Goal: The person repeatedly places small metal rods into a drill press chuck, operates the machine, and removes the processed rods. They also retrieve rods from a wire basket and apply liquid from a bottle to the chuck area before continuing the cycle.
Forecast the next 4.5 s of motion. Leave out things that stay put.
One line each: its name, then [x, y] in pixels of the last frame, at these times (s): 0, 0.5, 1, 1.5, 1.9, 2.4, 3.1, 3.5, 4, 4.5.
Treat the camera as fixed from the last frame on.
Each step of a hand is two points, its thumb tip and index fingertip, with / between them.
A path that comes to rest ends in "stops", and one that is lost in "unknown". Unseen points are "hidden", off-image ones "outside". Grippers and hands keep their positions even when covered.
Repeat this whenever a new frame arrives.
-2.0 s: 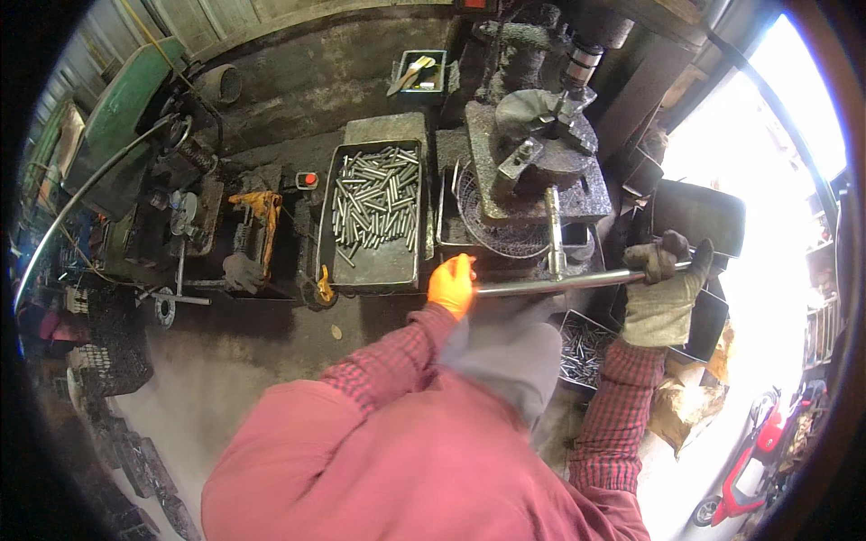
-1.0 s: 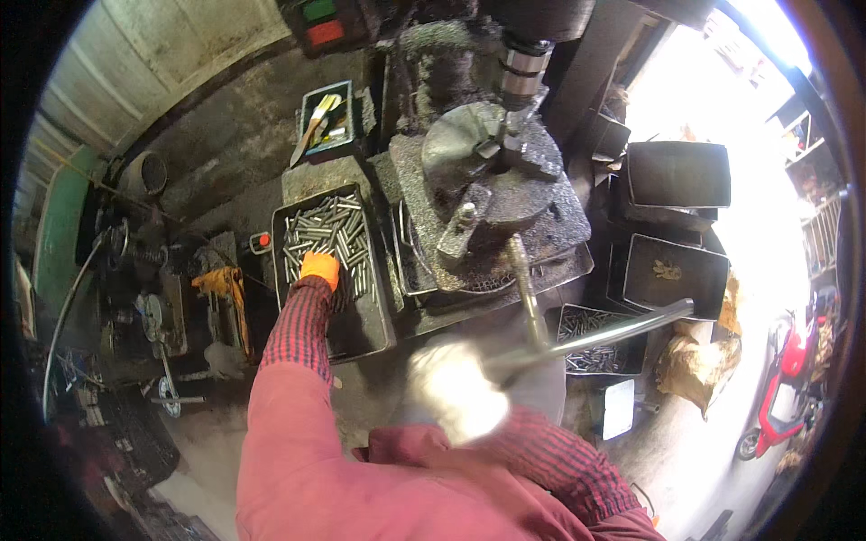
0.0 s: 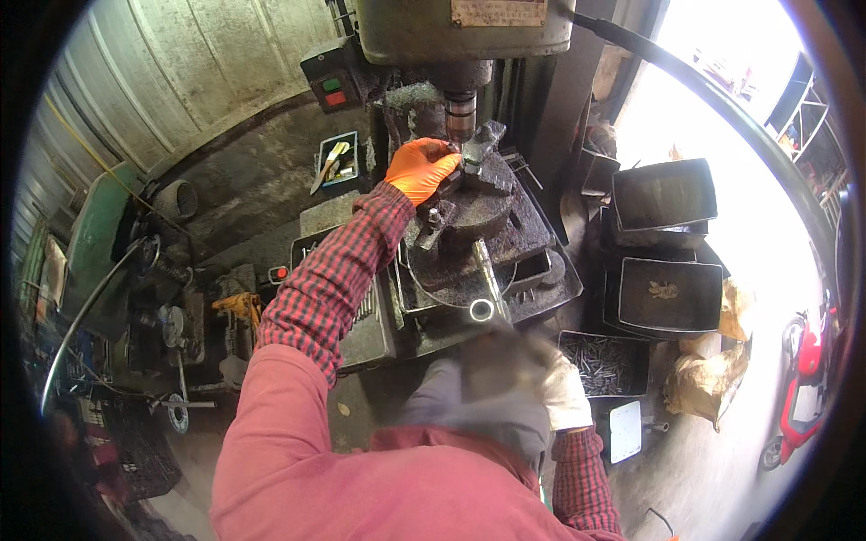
short steel rod: [456, 151] [458, 151] [459, 152] [461, 158] [461, 156] [463, 158] [463, 160] [462, 168] stops
left hand: [457, 158]/[454, 153] [457, 159]/[456, 154] [459, 158]/[457, 155] [460, 169]/[457, 164] [462, 169]/[457, 163] [464, 169]/[458, 164] [462, 173]/[461, 165] [313, 181]/[288, 167] [319, 178]/[315, 172] [311, 184]/[307, 178]
right hand: [518, 369]/[536, 340] [482, 351]/[494, 325] [556, 314]/[563, 300] [437, 358]/[427, 319] [525, 331]/[514, 301] [446, 407]/[457, 349] [492, 364]/[488, 352] [646, 300]/[670, 267] [594, 304]/[622, 262] [583, 300]/[612, 257]

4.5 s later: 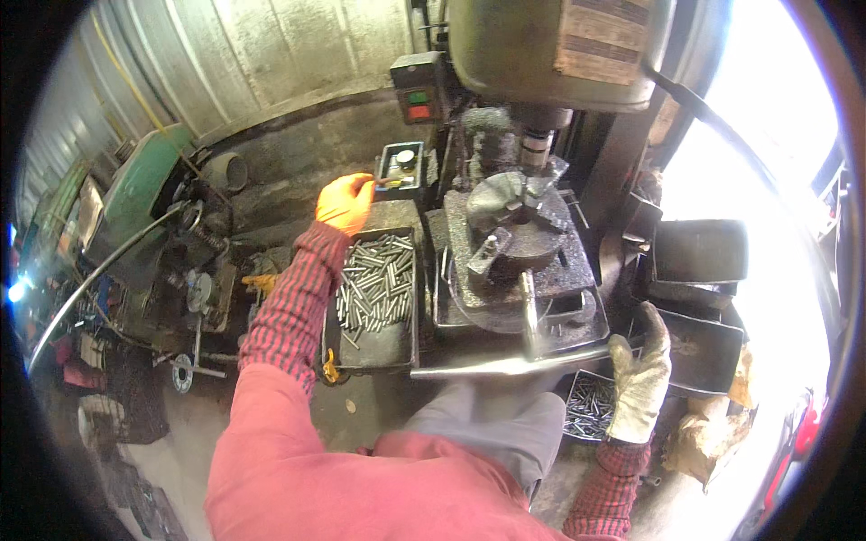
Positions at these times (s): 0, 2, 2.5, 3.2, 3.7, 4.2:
long drill press feed lever: [769, 183] [765, 252] [755, 262] [744, 259] [741, 275] [734, 278]
left hand: [371, 185]/[367, 179] [387, 383]/[385, 378] [358, 397]/[356, 402] [349, 396]/[352, 406] stops

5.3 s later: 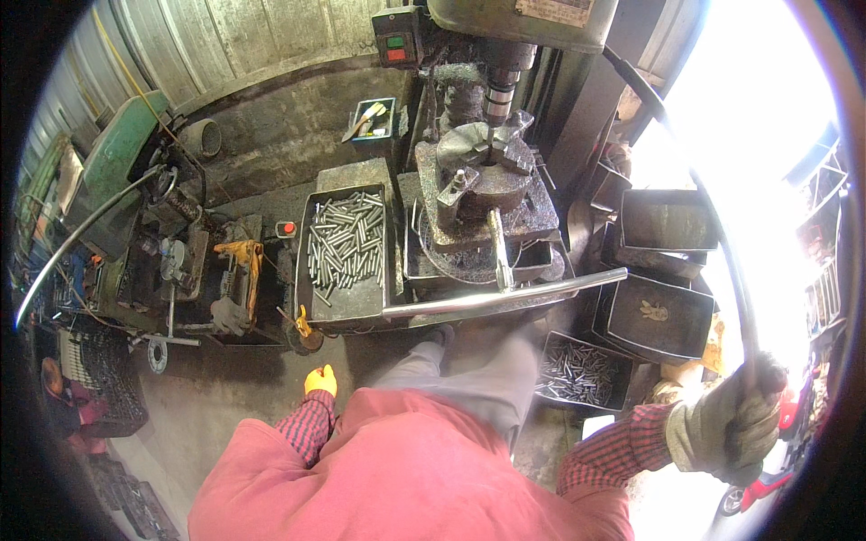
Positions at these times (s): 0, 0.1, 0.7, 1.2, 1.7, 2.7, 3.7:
long drill press feed lever: [704, 189] [706, 189] [717, 185] [726, 181] [738, 194] [758, 184] [734, 121]
thin applicator stick: [286, 315] [286, 315] [286, 315] [289, 297] [448, 159] [282, 293] hidden
left hand: [327, 366]/[325, 373] [327, 366]/[325, 373] [326, 357]/[294, 363] [310, 308]/[289, 293] [433, 193]/[407, 186] [312, 316]/[292, 307] [498, 148]/[483, 143]

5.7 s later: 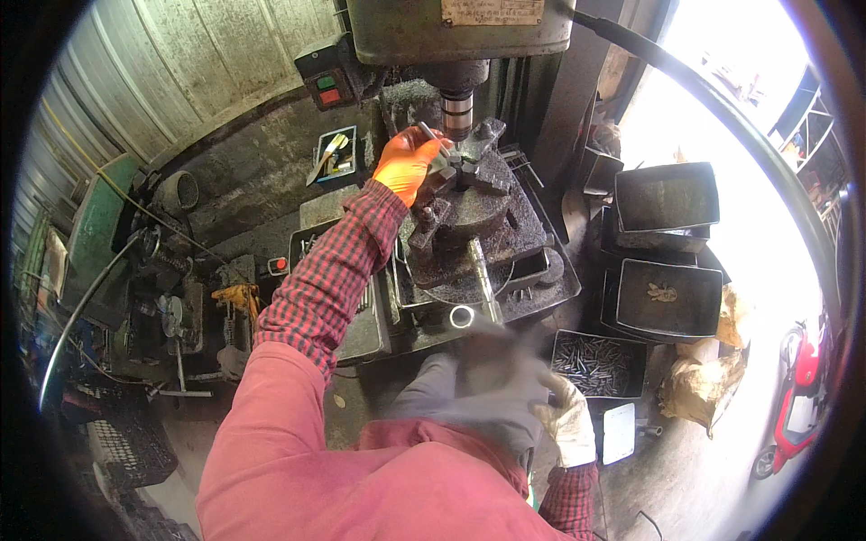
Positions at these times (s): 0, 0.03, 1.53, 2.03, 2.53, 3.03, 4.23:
small wooden-handled brush: [326, 158] [326, 158] [326, 158] [326, 158] [326, 158] [330, 156] [407, 168]
short steel rod: [433, 139] [436, 141] [459, 155] [460, 153] [460, 167] stops
left hand: [439, 142]/[442, 138] [442, 143]/[444, 140] [460, 168]/[457, 159] [461, 166]/[456, 159] [349, 168]/[342, 156] [319, 172]/[313, 165] [363, 191]/[367, 178]
right hand: [530, 409]/[544, 374] [529, 409]/[545, 374] [497, 321]/[495, 301] [511, 313]/[539, 293] [554, 254]/[586, 273] [578, 264]/[594, 282] [576, 264]/[591, 280]

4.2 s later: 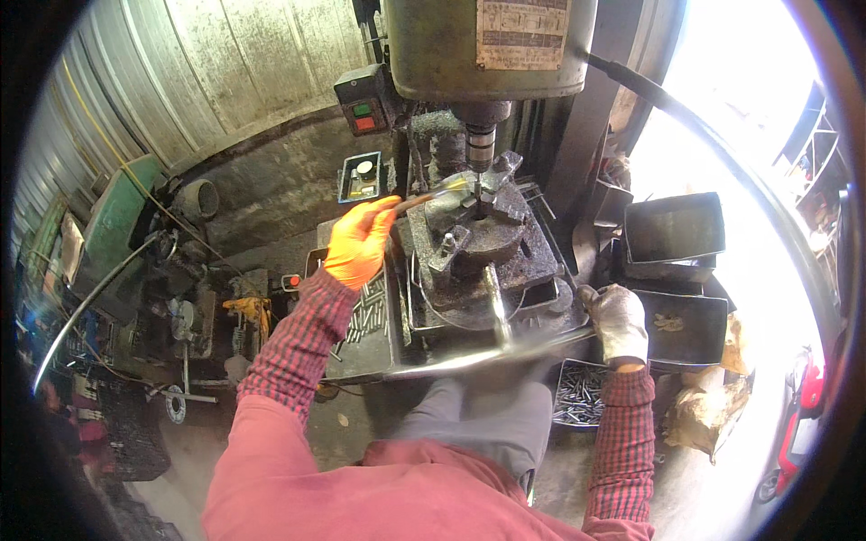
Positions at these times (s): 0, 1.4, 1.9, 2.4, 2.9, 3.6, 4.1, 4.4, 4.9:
long drill press feed lever: [751, 169] hidden hidden [691, 203] [706, 212] [694, 219] [687, 225] [682, 226] [701, 219]
small wooden-handled brush: [430, 195] [350, 181] stops
left hand: [388, 214]/[391, 202] [355, 381]/[356, 378] [353, 404]/[353, 407] [337, 435]/[336, 442] [349, 415]/[347, 420] [335, 422]/[332, 427] [335, 421]/[334, 426] [333, 421]/[331, 427] [344, 420]/[343, 428]

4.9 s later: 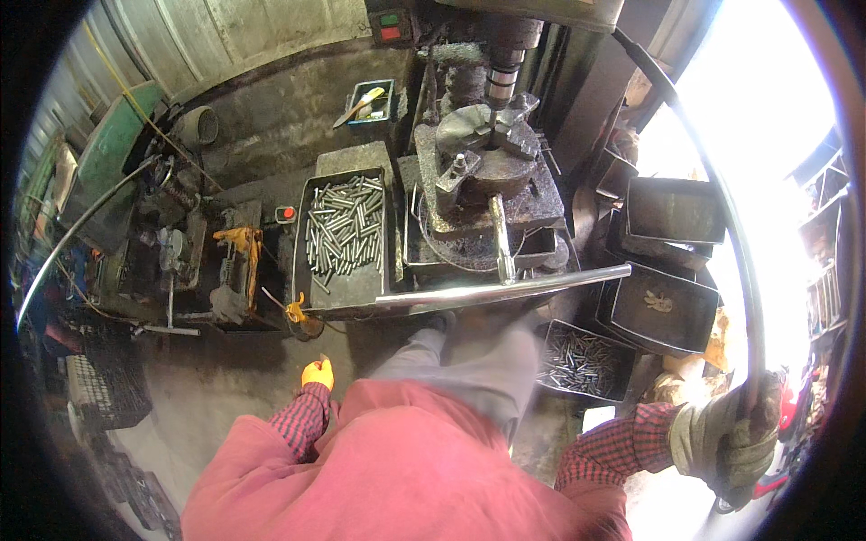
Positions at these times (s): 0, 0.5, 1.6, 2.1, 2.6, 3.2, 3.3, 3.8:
long drill press feed lever: [717, 176] [723, 175] hidden hidden [766, 143] stops
short steel rod: hidden hidden hidden hidden [325, 250] [310, 143] [343, 139] [425, 102]
left hand: [326, 358]/[325, 366] [326, 361]/[325, 368] [347, 321]/[343, 316] [329, 265]/[319, 264] [341, 253]/[339, 255] [312, 151]/[318, 145] [338, 135]/[344, 130] [423, 104]/[427, 100]
right hand: [773, 393]/[741, 425] [778, 386]/[758, 413] unknown

